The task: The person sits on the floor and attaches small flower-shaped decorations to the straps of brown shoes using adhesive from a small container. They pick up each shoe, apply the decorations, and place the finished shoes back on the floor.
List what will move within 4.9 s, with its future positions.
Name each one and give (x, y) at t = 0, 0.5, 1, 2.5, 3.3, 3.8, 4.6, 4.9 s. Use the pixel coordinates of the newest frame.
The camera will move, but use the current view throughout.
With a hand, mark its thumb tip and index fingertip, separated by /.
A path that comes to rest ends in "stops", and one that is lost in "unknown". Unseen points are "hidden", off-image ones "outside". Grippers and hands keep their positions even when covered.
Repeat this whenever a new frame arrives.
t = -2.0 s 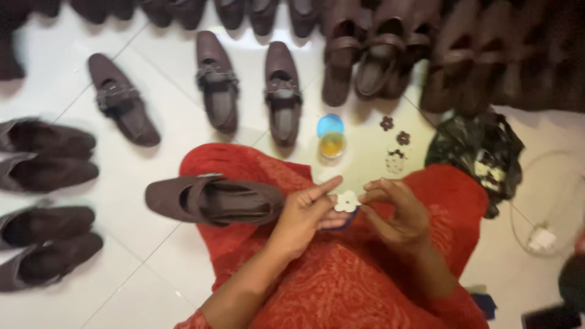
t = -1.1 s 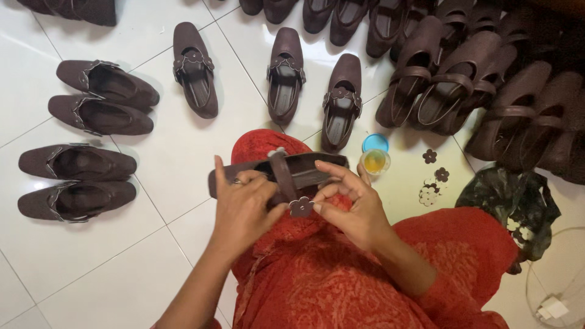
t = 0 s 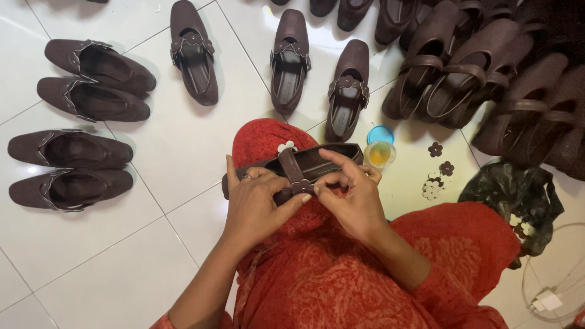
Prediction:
brown strap shoe: (291, 172) (292, 171) (295, 178) (296, 199) (299, 194) (299, 192) (297, 199) (273, 190)
brown and white flower decoration: (302, 187) (303, 187) (308, 198) (312, 226) (307, 221) hidden hidden hidden
brown and white flower decoration: (287, 147) (287, 147) (287, 147) (287, 147) (284, 150) (312, 146) (323, 187) (329, 182)
left hand: (308, 200)/(294, 191) (307, 194)/(296, 189) (307, 206)/(293, 203) (313, 226)/(301, 217) (314, 224)/(294, 218) (314, 221)/(294, 214) (305, 225)/(280, 210) (290, 223)/(257, 205)
right hand: (317, 190)/(320, 153) (319, 188)/(322, 152) (326, 200)/(330, 157) (344, 186)/(350, 143) (294, 148)/(272, 107) (327, 148)/(325, 90) (342, 189)/(357, 139) (351, 187)/(371, 134)

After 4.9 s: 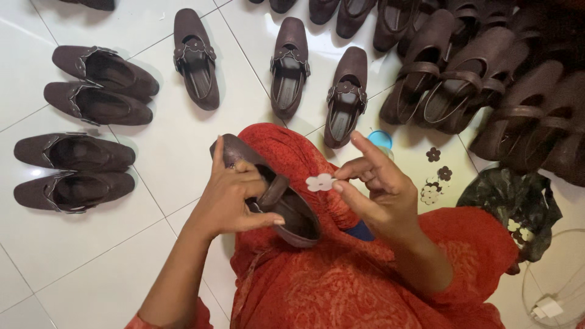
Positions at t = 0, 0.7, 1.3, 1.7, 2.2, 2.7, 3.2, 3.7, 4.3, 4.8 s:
brown strap shoe: (268, 192) (281, 173) (282, 162) (289, 158) (289, 158) (289, 156) (306, 179) (300, 164) stops
brown and white flower decoration: (320, 183) (350, 176) (341, 186) (351, 196) (354, 200) (359, 187) (320, 211) (293, 181) (291, 180) (289, 179)
left hand: (282, 222)/(251, 206) (282, 180)/(260, 173) (332, 212)/(334, 202) (341, 209)/(336, 201) (345, 209)/(343, 207) (320, 202)/(300, 181) (271, 206)/(283, 189) (287, 198)/(282, 173) (296, 191)/(285, 178) (293, 186)/(284, 181)
right hand: (339, 187)/(356, 136) (367, 180)/(394, 138) (357, 187)/(374, 147) (373, 199)/(388, 159) (368, 202)/(385, 160) (373, 191)/(396, 149) (332, 207)/(329, 156) (307, 180)/(309, 135) (305, 183)/(317, 141) (303, 181)/(314, 142)

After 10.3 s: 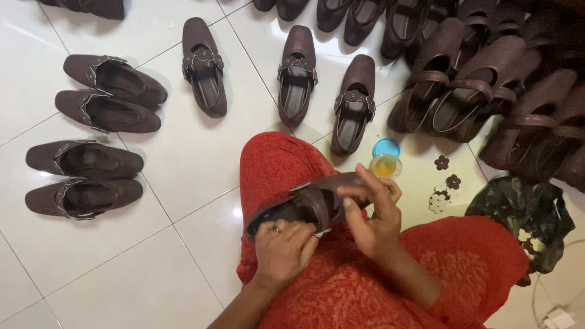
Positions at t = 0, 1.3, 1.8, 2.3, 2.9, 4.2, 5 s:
brown strap shoe: (311, 207) (322, 214) (326, 213) (300, 175) (287, 170) (299, 189) (285, 193)
brown and white flower decoration: (300, 187) (310, 198) (309, 202) (272, 169) hidden (282, 171) (276, 172)
brown and white flower decoration: (322, 233) (323, 241) (326, 241) (310, 199) hidden (292, 217) (289, 216)
brown and white flower decoration: (441, 163) (441, 163) (441, 163) (441, 163) (441, 163) (449, 166) (389, 190)
left hand: (316, 236)/(313, 229) (304, 207)/(312, 195) (305, 214)/(311, 192) (269, 179)/(273, 166) (264, 177)/(259, 162) (279, 184)/(286, 160) (400, 210)/(385, 181)
right hand: (346, 202)/(358, 169) (351, 187)/(362, 157) (360, 189)/(376, 158) (357, 187)/(387, 155) (292, 190)/(324, 143) (449, 164)/(503, 147) (399, 194)/(425, 164)

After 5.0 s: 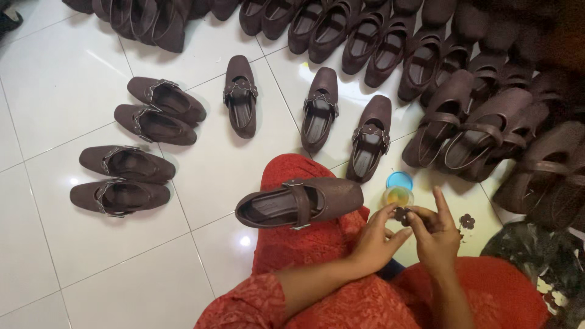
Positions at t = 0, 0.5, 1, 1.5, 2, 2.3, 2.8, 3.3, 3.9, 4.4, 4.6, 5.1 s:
brown and white flower decoration: (402, 216) (392, 214) (387, 208) (386, 208) (390, 214) (389, 213) (391, 214) (401, 227) (399, 228) (397, 229) (398, 234) (397, 228)
left hand: (410, 229)/(396, 202) (398, 208)/(398, 205) (393, 201)/(395, 201) (382, 197)/(391, 202) (390, 209)/(389, 198) (387, 210)/(387, 199) (387, 212)/(388, 202) (396, 224)/(398, 210) (391, 222)/(394, 206) stops
right hand: (411, 216)/(437, 189) (410, 208)/(420, 189) (393, 207)/(404, 186) (397, 202)/(412, 190) (399, 216)/(412, 205) (398, 220)/(410, 212) (423, 233)/(414, 223) (420, 237)/(417, 222) (412, 242)/(412, 222) (436, 242)/(440, 222) (424, 240)/(437, 219) (409, 250)/(404, 233)

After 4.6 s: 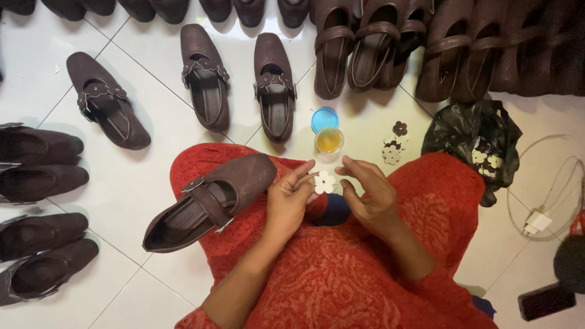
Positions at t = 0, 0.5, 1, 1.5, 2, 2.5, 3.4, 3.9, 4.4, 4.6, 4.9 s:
brown strap shoe: (210, 203) (210, 203) (210, 203) (210, 203) (207, 200) (206, 192) (201, 190) (207, 192) stops
brown and white flower decoration: (194, 185) (194, 185) (194, 185) (194, 185) (195, 181) (194, 167) (186, 168) (189, 174) stops
brown and white flower decoration: (224, 225) (224, 225) (224, 225) (224, 225) (221, 217) (217, 210) (211, 209) (221, 214) stops
brown and white flower decoration: (324, 182) (319, 178) (324, 191) (298, 197) (214, 218) (192, 205) (189, 197) (198, 209) (202, 209) stops
left hand: (311, 180)/(313, 162) (307, 179)/(306, 160) (311, 190)/(314, 171) (284, 215)/(296, 201) (183, 216)/(199, 212) (155, 180)/(193, 192) (193, 200)/(193, 194) (205, 212)/(204, 205) (206, 210)/(205, 204) (205, 208)/(204, 201) (207, 215)/(205, 207)
right hand: (344, 182)/(345, 157) (333, 199)/(320, 186) (339, 191)/(341, 164) (312, 196)/(310, 150) (230, 212)/(214, 173) (205, 200)/(186, 161) (195, 194)/(178, 155) (207, 205)/(187, 169) (212, 199)/(202, 179) (279, 143)/(363, 97) (286, 159)/(333, 108)

